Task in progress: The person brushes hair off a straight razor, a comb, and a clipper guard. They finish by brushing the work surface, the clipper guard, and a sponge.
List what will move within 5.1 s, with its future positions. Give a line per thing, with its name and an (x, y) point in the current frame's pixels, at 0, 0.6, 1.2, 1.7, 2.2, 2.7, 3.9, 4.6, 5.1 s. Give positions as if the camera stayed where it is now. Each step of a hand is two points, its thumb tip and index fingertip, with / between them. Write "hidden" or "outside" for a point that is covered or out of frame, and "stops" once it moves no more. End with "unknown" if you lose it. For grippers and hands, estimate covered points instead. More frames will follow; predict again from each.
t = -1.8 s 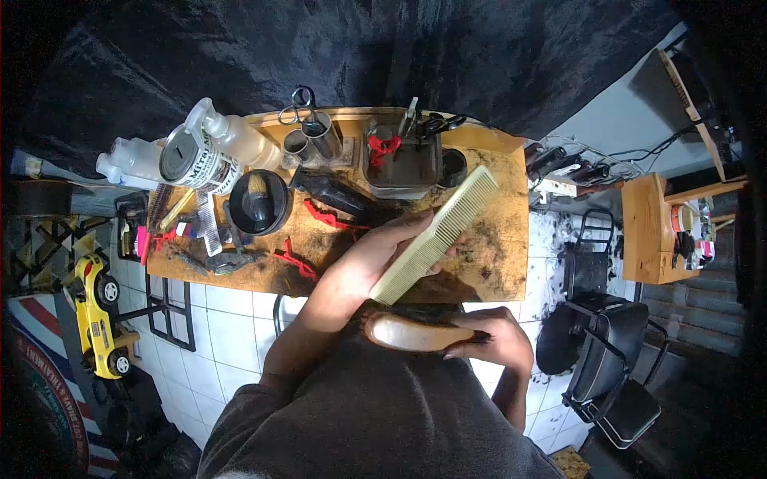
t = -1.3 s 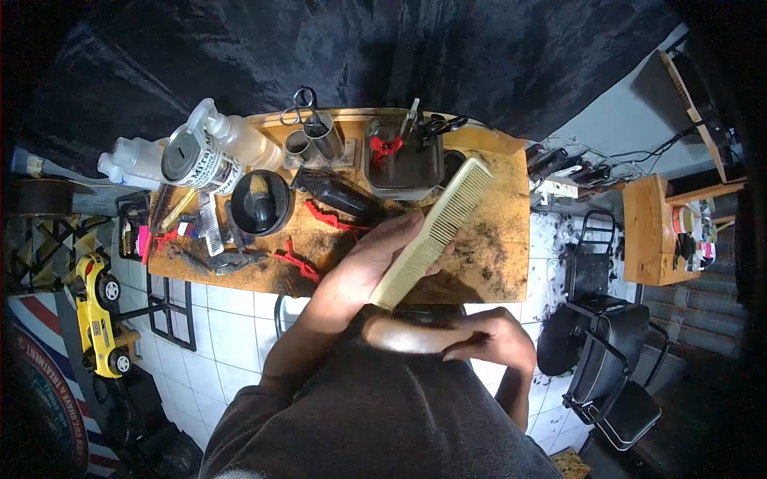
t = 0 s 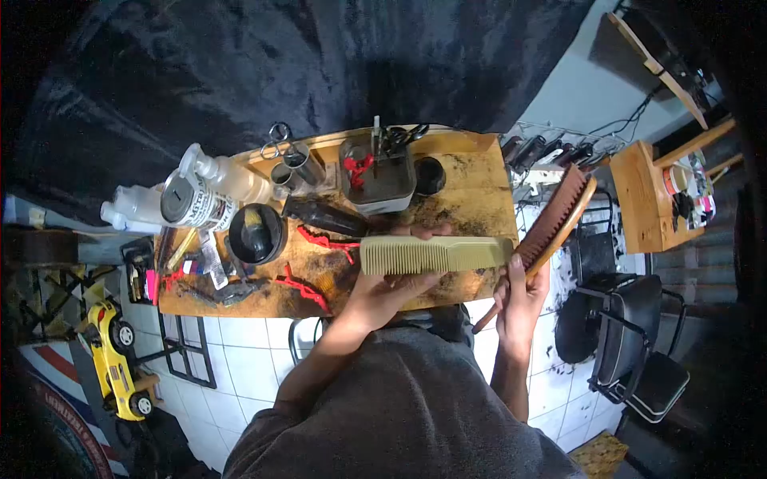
cream plastic comb: (437, 254) (460, 305) (400, 244) (425, 293) (430, 301) (420, 300) (416, 252) (403, 228) (409, 223)
wooden brush with brown bristles: (549, 235) (546, 219) (517, 242) (497, 244) (504, 239) (507, 244) (502, 242) (466, 256) (475, 257)
left hand: (435, 273)/(428, 235) (438, 312)/(447, 287) (415, 250)/(425, 240) (454, 295)/(457, 282) (461, 297)/(471, 292) (450, 305)/(454, 288) (449, 271)/(460, 256) (425, 237)/(426, 224) (423, 231)/(421, 216)
right hand: (515, 257)/(519, 251) (507, 250)/(518, 234) (514, 284)/(525, 246) (486, 291)/(512, 251) (493, 284)/(515, 244) (513, 283)/(517, 247) (508, 285)/(518, 248) (479, 298)/(484, 257) (490, 299)/(498, 254)

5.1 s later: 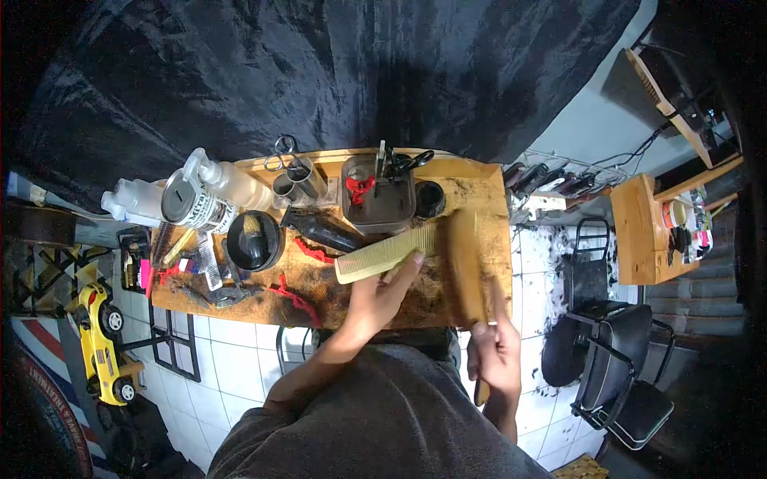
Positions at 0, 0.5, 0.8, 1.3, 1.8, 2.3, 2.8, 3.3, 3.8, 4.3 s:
cream plastic comb: (405, 248) (411, 250) (448, 303) (449, 294) (453, 284) (447, 280) (442, 280) (433, 264) (430, 260) (420, 253)
wooden brush with brown bristles: (467, 285) (473, 280) (496, 264) (500, 260) (500, 260) (487, 258) (478, 255) (460, 260) (458, 260) (448, 268)
left hand: (418, 258)/(418, 242) (416, 265)/(420, 249) (455, 320)/(459, 302) (461, 313)/(465, 294) (462, 304)/(465, 289) (447, 297)/(449, 278) (444, 297)/(445, 283) (435, 278)/(438, 266) (434, 275)/(436, 265) (417, 273)/(418, 263)
right hand: (478, 327)/(490, 284) (490, 316)/(487, 279) (510, 287)/(513, 257) (510, 285)/(512, 254) (515, 281)/(515, 251) (500, 277)/(497, 249) (490, 280)/(492, 248) (470, 284)/(475, 249) (470, 288)/(475, 253) (463, 296)/(465, 260)

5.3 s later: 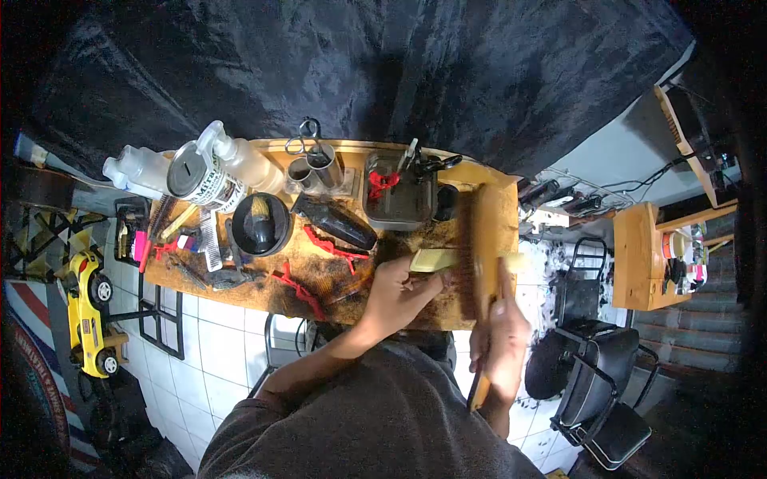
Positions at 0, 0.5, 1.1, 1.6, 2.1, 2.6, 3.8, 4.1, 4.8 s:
cream plastic comb: (454, 259) (441, 251) (489, 263) (484, 258) (480, 254) (470, 252) (454, 258) (428, 247) (434, 257)
wooden brush with brown bristles: (484, 269) (472, 270) (463, 273) (459, 273) (452, 274) (449, 272) (544, 266) (494, 303) (536, 267)
left hand: (440, 278)/(441, 267) (433, 272)/(437, 259) (437, 284)/(431, 278) (439, 288)/(438, 278) (439, 283)/(444, 272) (419, 278)/(420, 273) (417, 265)/(426, 261) (396, 248)/(417, 239) (399, 252)/(418, 238)
right hand: (500, 301)/(500, 267) (491, 303)/(489, 267) (477, 300)/(475, 267) (476, 302)/(475, 268) (467, 314)/(468, 277) (464, 318)/(467, 278) (546, 299)/(554, 264) (477, 364)/(489, 314) (535, 301)/(547, 274)

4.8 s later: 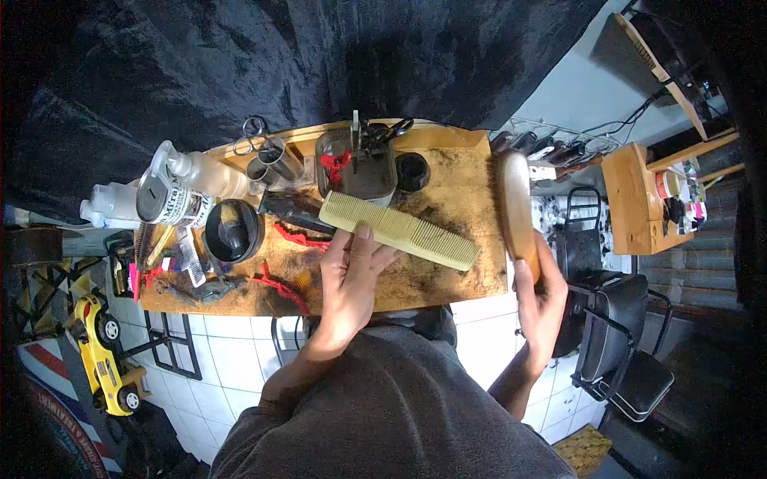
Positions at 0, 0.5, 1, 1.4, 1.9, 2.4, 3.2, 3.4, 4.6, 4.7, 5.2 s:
cream plastic comb: (400, 231) (406, 246) (393, 242) (390, 248) (402, 272) (418, 243) (434, 224) (419, 239) (422, 243) (430, 241) (438, 242)
wooden brush with brown bristles: (519, 224) (515, 217) (502, 215) (501, 225) (531, 233) (526, 228) (429, 261) (517, 210) (485, 226) (408, 295) (533, 217)
left hand: (361, 231)/(380, 214) (372, 231)/(391, 217) (354, 230)/(372, 215) (354, 233)/(373, 224) (401, 304)/(401, 287) (403, 282)/(398, 242) (386, 289)/(390, 253) (400, 284)/(398, 234) (407, 285)/(406, 234) (412, 285)/(410, 241) (430, 294)/(422, 250)
right hand: (523, 261)/(533, 230) (522, 251)/(529, 231) (504, 259)/(510, 236) (509, 266)/(515, 243) (547, 255)/(509, 257) (518, 273)/(533, 235) (453, 310)/(461, 263) (512, 251)/(526, 224) (488, 280)/(501, 242) (443, 333)/(446, 287) (505, 254)/(502, 241)

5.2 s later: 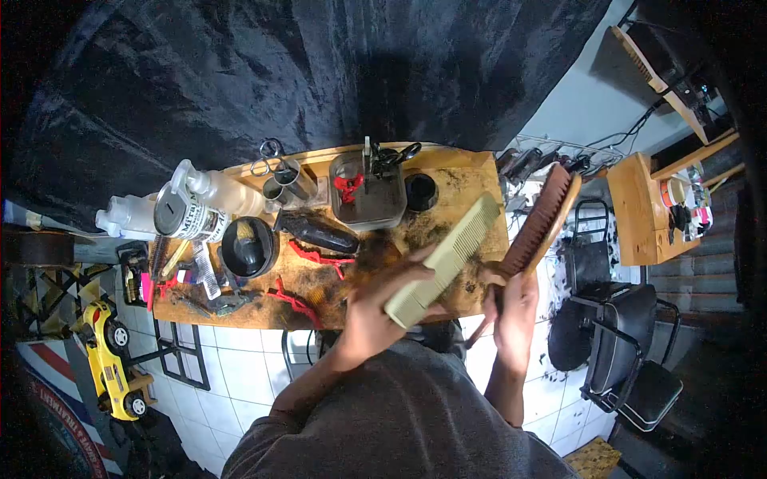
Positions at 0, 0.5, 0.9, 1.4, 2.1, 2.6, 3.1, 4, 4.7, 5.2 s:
cream plastic comb: (445, 260) (449, 325) (419, 293) (386, 257) (376, 250) (383, 248) (393, 253) (417, 324) (367, 317) (362, 343)
wooden brush with brown bristles: (536, 235) (468, 257) (497, 246) (513, 257) (478, 269) (491, 267) (496, 267) (481, 297) (426, 353) (416, 372)
left hand: (437, 309)/(429, 268) (427, 322)/(441, 294) (416, 303)/(421, 278) (390, 262)/(389, 247) (383, 259)/(386, 246) (388, 258)/(393, 251) (393, 260)/(404, 254) (419, 338)/(429, 326) (368, 331)/(383, 321) (358, 353)/(375, 347)
right hand: (509, 270)/(506, 258) (467, 308)/(468, 286) (481, 297)/(474, 278) (492, 308)/(517, 257) (477, 310)/(496, 263) (502, 298)/(508, 251) (496, 323)/(512, 255) (479, 314)/(506, 279) (407, 379)/(457, 343) (392, 394)/(447, 368)

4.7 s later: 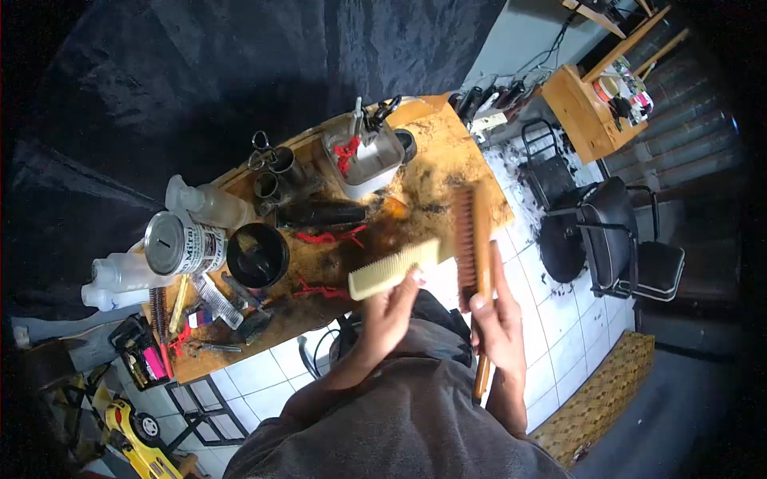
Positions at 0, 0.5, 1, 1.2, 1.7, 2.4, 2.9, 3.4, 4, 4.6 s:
cream plastic comb: (405, 266) (411, 292) (421, 290) (402, 240) (441, 240) (464, 231) (465, 237) (459, 230) (431, 216) (426, 203)
wooden brush with brown bristles: (477, 266) (477, 287) (474, 263) (446, 281) (492, 238) (455, 225) (450, 225) (440, 215) (494, 202) (515, 207)
left hand: (413, 277)/(420, 264) (413, 302)/(423, 292) (424, 300)/(432, 290) (405, 258)/(418, 243) (423, 252)/(433, 252) (420, 264)/(427, 255) (434, 266)/(436, 247) (440, 265)/(432, 238) (417, 229)/(425, 227) (388, 214)/(397, 200)
right hand: (475, 293)/(495, 249) (468, 316)/(498, 274) (465, 297)/(492, 246) (449, 326)/(465, 269) (483, 276)/(505, 225) (447, 274)/(465, 217) (443, 269)/(469, 215) (434, 262)/(464, 206) (485, 235)/(510, 205) (504, 231)/(526, 209)

